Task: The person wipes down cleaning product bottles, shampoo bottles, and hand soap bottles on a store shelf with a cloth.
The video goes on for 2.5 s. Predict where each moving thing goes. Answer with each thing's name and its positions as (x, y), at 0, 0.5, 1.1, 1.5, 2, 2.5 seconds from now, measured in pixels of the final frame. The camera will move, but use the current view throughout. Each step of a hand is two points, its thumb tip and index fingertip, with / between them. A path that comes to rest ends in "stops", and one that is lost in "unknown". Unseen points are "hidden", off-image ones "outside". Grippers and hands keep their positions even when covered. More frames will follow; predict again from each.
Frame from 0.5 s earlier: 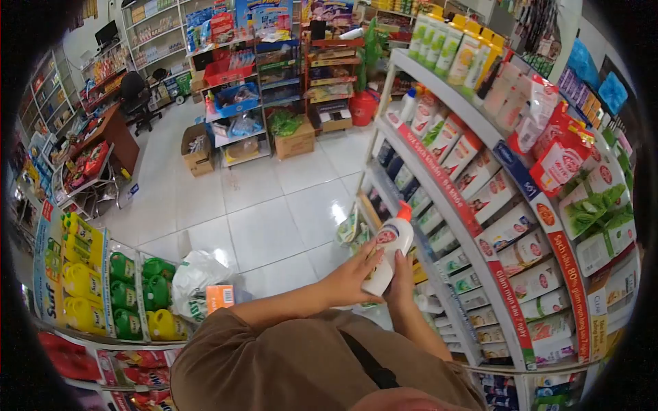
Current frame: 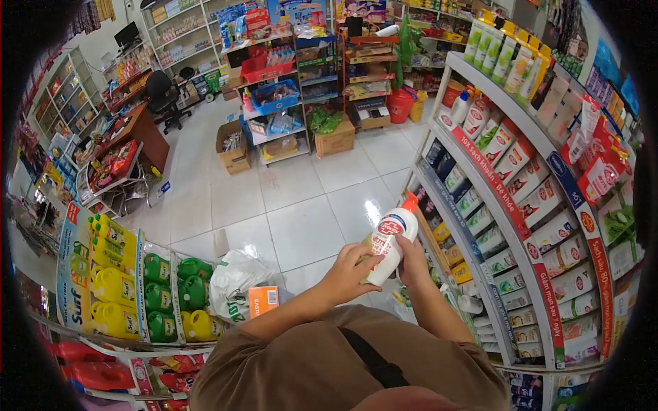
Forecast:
white Lifebuoy bottle with red pump: (391, 240) (374, 206) (468, 109) (471, 110) (473, 111) (469, 106)
yellow-green cleaning cloth: (365, 257) (335, 241) (343, 184) (352, 177) (369, 175) (378, 140)
left hand: (378, 289)/(381, 255) (317, 219)/(331, 222) (316, 168)/(323, 171) (328, 163)/(331, 165) (348, 161)/(350, 162) (357, 130)/(361, 130)
right hand: (398, 236)/(395, 228) (374, 219)/(379, 201) (462, 118)/(474, 107) (468, 119)/(479, 110) (471, 119)/(488, 113) (397, 160)/(395, 137)

